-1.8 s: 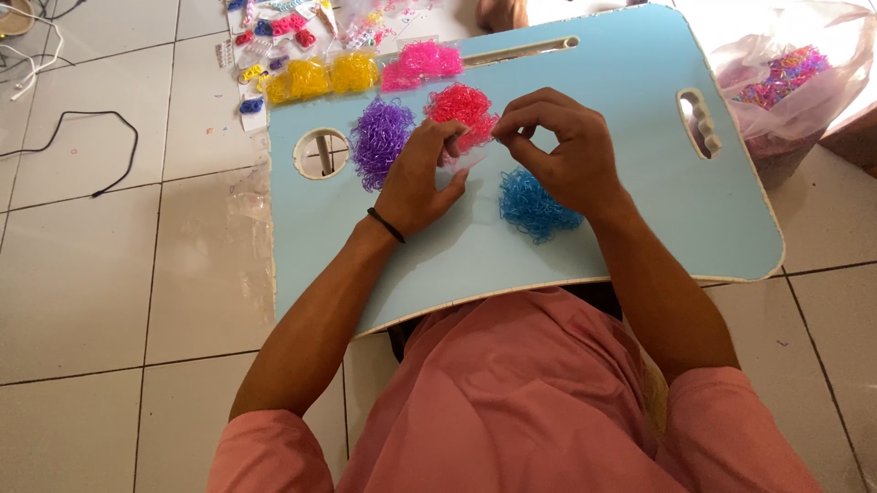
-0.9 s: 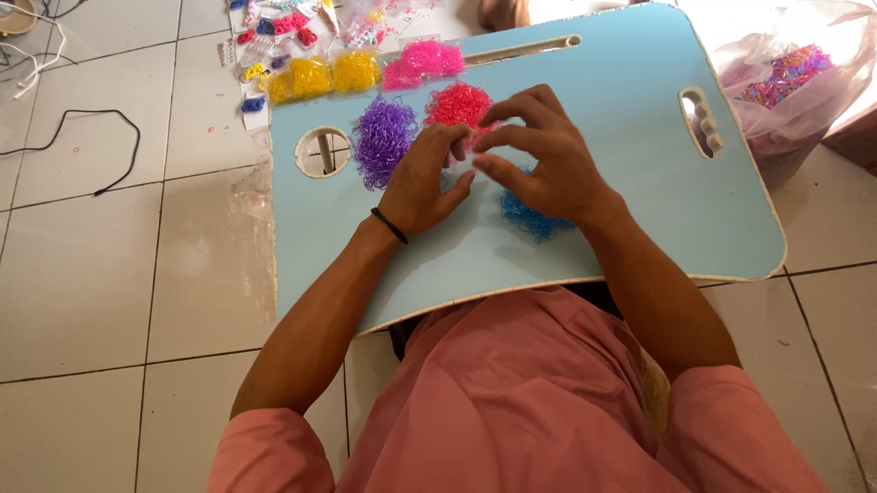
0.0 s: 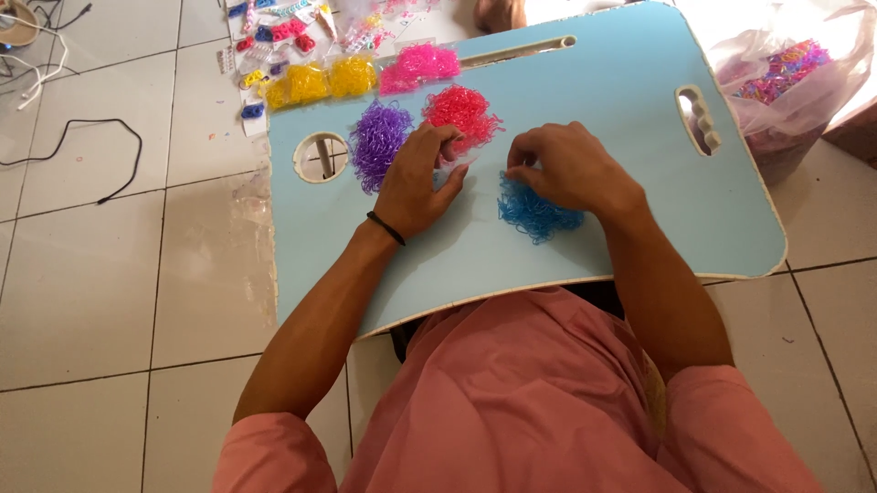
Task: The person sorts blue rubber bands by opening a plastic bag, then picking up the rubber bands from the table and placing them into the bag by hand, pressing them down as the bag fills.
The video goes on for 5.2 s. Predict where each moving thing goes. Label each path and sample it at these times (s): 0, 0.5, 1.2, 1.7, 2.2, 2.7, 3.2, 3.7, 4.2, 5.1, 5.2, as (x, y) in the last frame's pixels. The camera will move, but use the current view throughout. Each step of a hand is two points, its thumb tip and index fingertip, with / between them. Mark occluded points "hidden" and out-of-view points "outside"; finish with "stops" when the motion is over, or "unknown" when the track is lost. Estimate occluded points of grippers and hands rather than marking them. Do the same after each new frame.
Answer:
left hand: (465, 163)/(462, 136) (470, 166)/(466, 137) (478, 175)/(474, 147) (488, 187)/(480, 144) (476, 181)/(469, 158) (477, 180)/(468, 157) (476, 183)/(471, 158) stops
right hand: (518, 172)/(516, 170) (507, 138)/(506, 128) (485, 149)/(478, 145) (482, 176)/(474, 173) (516, 133)/(520, 136) (526, 176)/(522, 172) (494, 151)/(490, 145) (482, 162)/(474, 155) (484, 159)/(480, 157) (479, 157)/(475, 154) (479, 159)/(473, 155)

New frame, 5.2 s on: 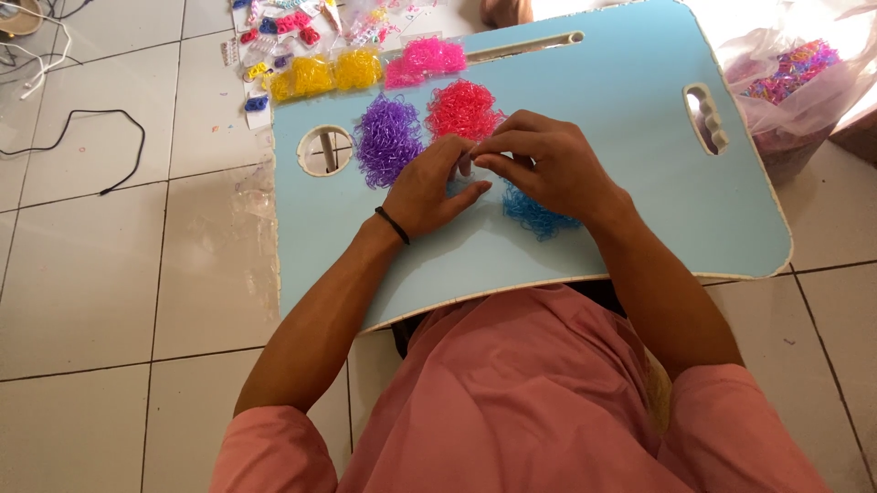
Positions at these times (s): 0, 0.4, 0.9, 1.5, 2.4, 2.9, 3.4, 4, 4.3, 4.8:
small clear plastic bag: (463, 177) (464, 178) (463, 170) (463, 169) (462, 176) (462, 176) (464, 174) (450, 218) (445, 217) (473, 150)
left hand: (484, 185)/(476, 157) (485, 181)/(476, 154) (484, 175)/(475, 149) (483, 174)/(475, 152) (484, 184)/(479, 155) (484, 185)/(479, 156) (488, 184)/(480, 156) (471, 200)/(504, 184) (466, 176)/(481, 170) (455, 155)/(482, 156)
right hand: (484, 154)/(478, 150) (478, 161)/(481, 161) (520, 142)/(520, 139) (524, 172)/(519, 166) (483, 160)/(481, 154) (482, 157)/(480, 155) (497, 127)/(502, 141) (478, 179)/(490, 176) (505, 137)/(511, 132) (516, 121)/(515, 124)

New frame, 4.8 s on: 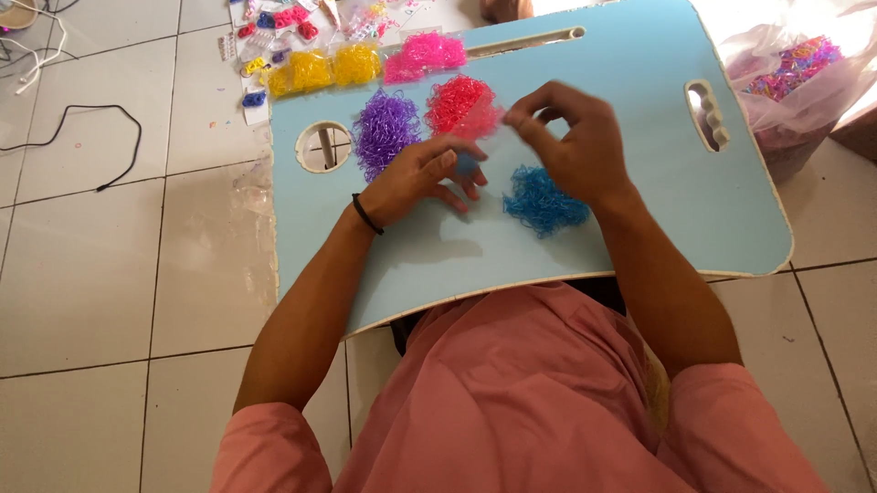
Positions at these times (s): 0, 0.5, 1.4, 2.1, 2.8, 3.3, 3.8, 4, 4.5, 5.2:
left hand: (453, 153)/(480, 154) (454, 159)/(463, 145) (470, 171)/(475, 148) (455, 144)/(463, 138) (475, 162)/(472, 144) (472, 166)/(475, 140) (474, 173)/(482, 146) (476, 183)/(480, 152) (479, 185)/(484, 155) (475, 178)/(477, 154)
right hand: (513, 119)/(513, 122) (494, 153)/(491, 149) (490, 160)/(475, 146) (487, 154)/(473, 154) (477, 137)/(466, 134) (478, 154)/(463, 150) (475, 142)/(480, 148) (474, 154)/(464, 154) (507, 88)/(499, 102) (546, 145)/(537, 142)

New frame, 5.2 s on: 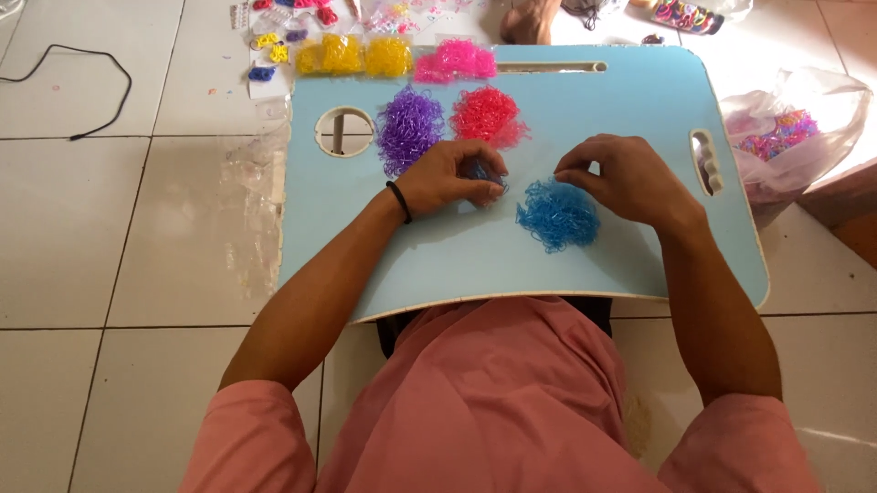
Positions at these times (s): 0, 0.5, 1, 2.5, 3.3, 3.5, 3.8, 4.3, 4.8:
small clear plastic bag: (485, 168) (489, 177) (489, 176) (486, 179) (488, 187) stops
left hand: (497, 193)/(502, 170) (502, 201)/(509, 177) (503, 201)/(510, 177) (501, 204)/(507, 178) (501, 211)/(510, 187) stops
right hand: (568, 174)/(558, 170) (555, 142)/(554, 131) (549, 141)/(542, 127) (565, 204)/(550, 192) (584, 156)/(582, 146) (563, 147)/(558, 136) (541, 161)/(536, 147) (533, 169)/(530, 160) (533, 166)/(540, 178)

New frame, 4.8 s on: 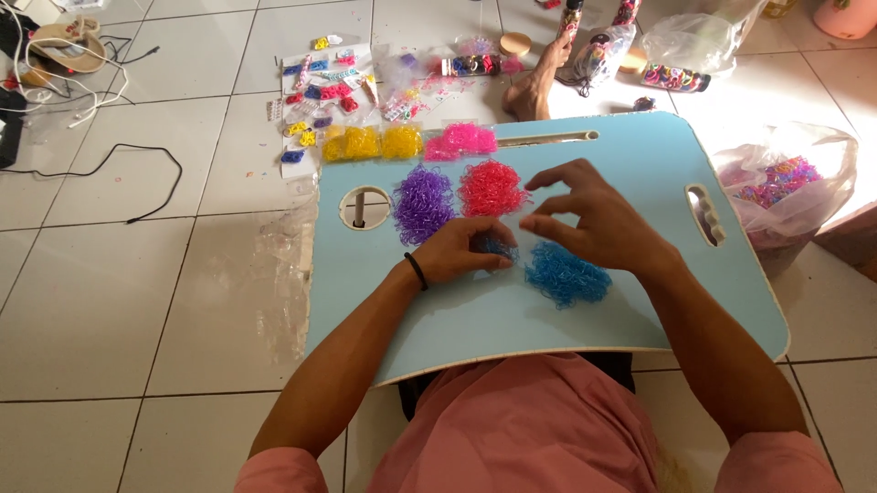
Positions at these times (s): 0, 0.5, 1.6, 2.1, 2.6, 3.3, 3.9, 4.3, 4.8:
small clear plastic bag: (496, 242) (494, 242) (511, 228) (520, 221) (517, 223) (503, 229) (501, 233) stops
left hand: (506, 267)/(513, 244) (504, 266)/(511, 243) (497, 233)/(497, 224) (467, 196)/(459, 187) (478, 209)/(487, 194) (495, 237)/(494, 230) (495, 246)/(496, 230) stops
right hand: (526, 222)/(535, 231) (507, 245)/(503, 249) (525, 219)/(524, 229) (536, 207)/(541, 223) (536, 211)/(537, 224) (525, 233)/(514, 231) (522, 239)/(507, 233) (521, 240)/(509, 230) (524, 250)/(507, 231)

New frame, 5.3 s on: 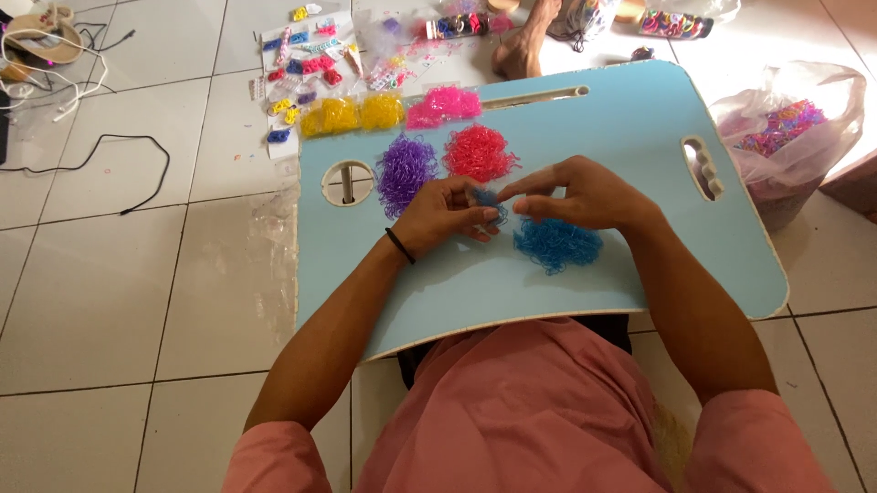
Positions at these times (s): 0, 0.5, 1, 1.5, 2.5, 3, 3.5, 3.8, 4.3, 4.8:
small clear plastic bag: (491, 204) (494, 217) (492, 198) (493, 196) (492, 225) stops
pinch of blue rubber bands: hidden hidden hidden hidden (537, 214) (545, 171) (523, 187) (523, 181) (510, 222) hidden
left hand: (491, 216)/(492, 201) (490, 211)/(495, 208) (479, 184)/(484, 185) (485, 192)/(490, 185) (492, 234)/(498, 213) stops
right hand: (517, 209)/(504, 196) (519, 212)/(506, 206) (519, 202)/(512, 201) (520, 205)/(503, 184) (543, 211)/(540, 209) (556, 168)/(556, 154) (534, 183)/(530, 176) (533, 174)/(530, 175) (513, 208)/(512, 226) (522, 192)/(521, 194)

